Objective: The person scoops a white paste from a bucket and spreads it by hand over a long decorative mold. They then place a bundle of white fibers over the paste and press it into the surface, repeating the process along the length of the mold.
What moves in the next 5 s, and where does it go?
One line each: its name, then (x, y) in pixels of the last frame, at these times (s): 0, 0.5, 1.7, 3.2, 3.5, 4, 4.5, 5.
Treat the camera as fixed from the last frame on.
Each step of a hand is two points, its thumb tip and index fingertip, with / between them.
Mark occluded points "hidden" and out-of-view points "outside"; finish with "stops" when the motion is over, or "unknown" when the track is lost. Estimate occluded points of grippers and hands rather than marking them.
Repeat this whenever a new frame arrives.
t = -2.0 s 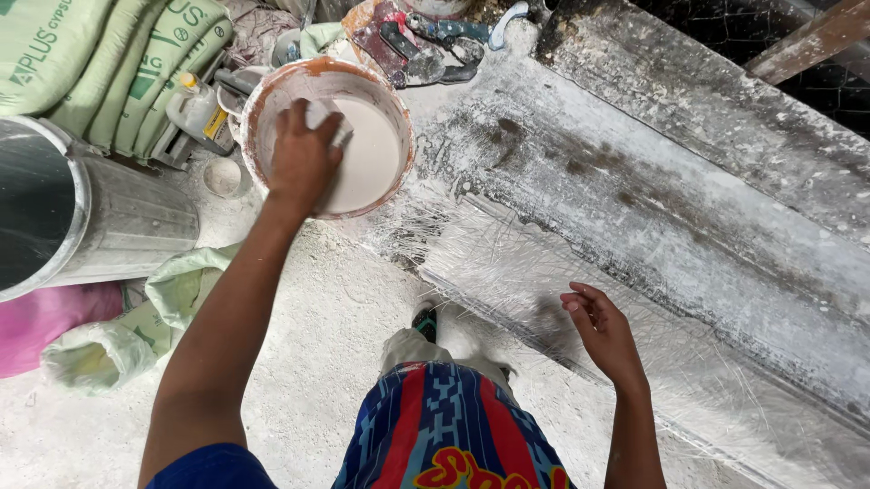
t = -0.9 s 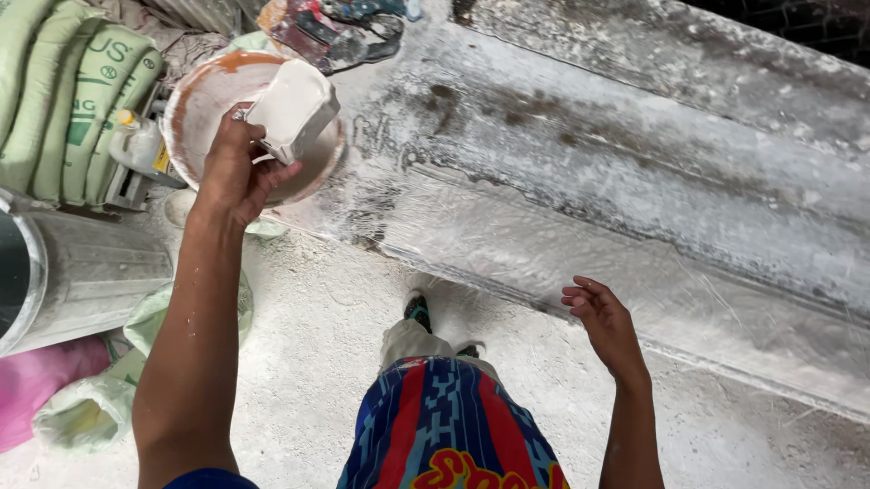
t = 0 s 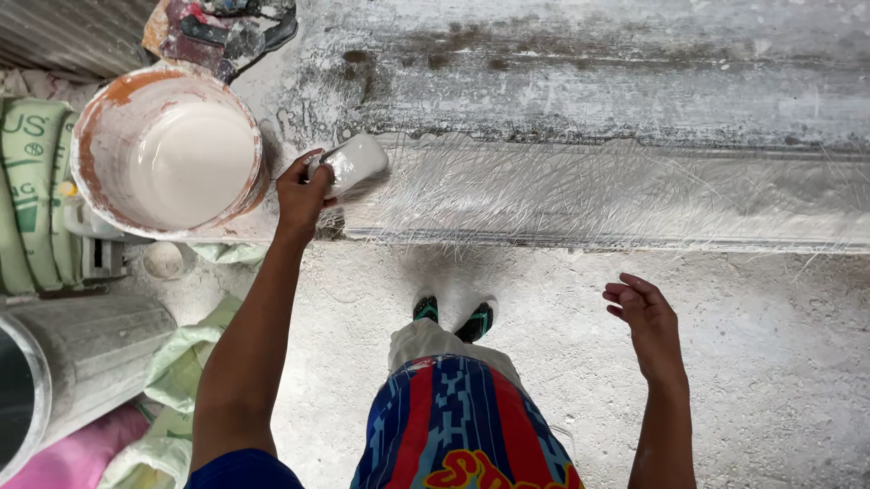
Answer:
small white plastic scoop: (352, 164) (442, 162) outside outside outside outside (713, 196) (440, 216)
left hand: (326, 168)/(325, 150) (426, 159)/(422, 136) outside outside outside outside (727, 217)/(687, 207) (450, 252)/(422, 245)
right hand: (627, 293)/(622, 277) (666, 312)/(661, 296) outside outside outside outside (785, 196)/(762, 192) (629, 171)/(612, 165)

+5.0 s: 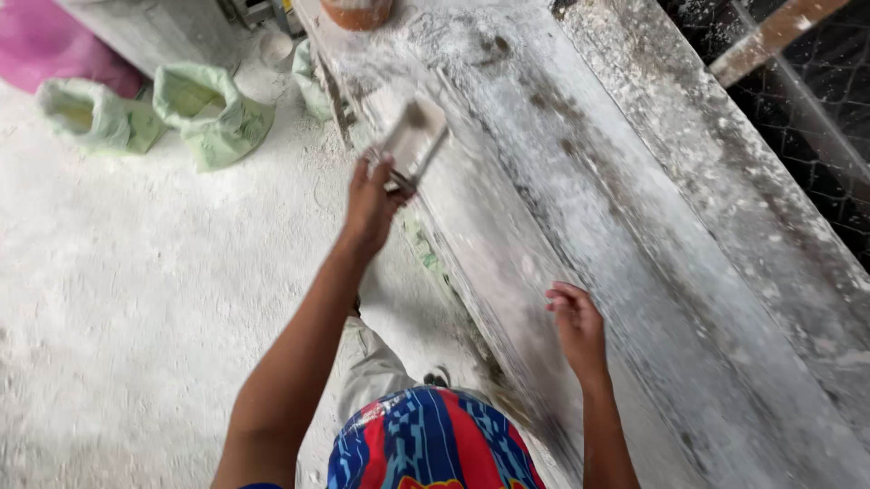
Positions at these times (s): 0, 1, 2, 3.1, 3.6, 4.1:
small white plastic scoop: (412, 140) (373, 14) (410, 91) (456, 176) (560, 325) outside
left hand: (386, 160)/(381, 146) outside (389, 74)/(403, 73) (449, 165)/(464, 152) (556, 316)/(573, 302) outside
right hand: (557, 300)/(553, 287) (500, 228)/(503, 223) (500, 362)/(505, 353) (460, 425)/(470, 417) outside outside

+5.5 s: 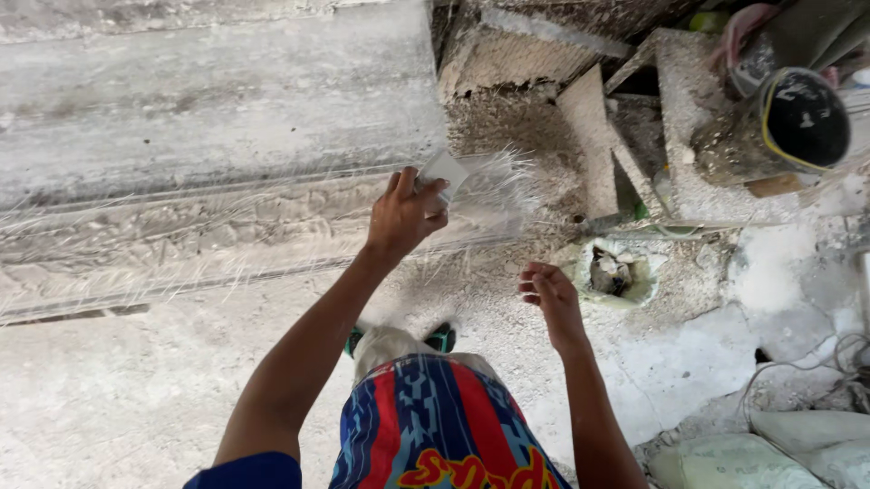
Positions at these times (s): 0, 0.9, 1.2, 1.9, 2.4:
small white plastic scoop: (440, 177) (323, 185) (195, 209) outside outside
left hand: (444, 218)/(445, 189) (352, 212)/(338, 183) (224, 231)/(193, 202) outside outside
right hand: (540, 276)/(532, 269) (504, 259)/(496, 253) (421, 239)/(414, 234) (101, 263)/(99, 258) outside

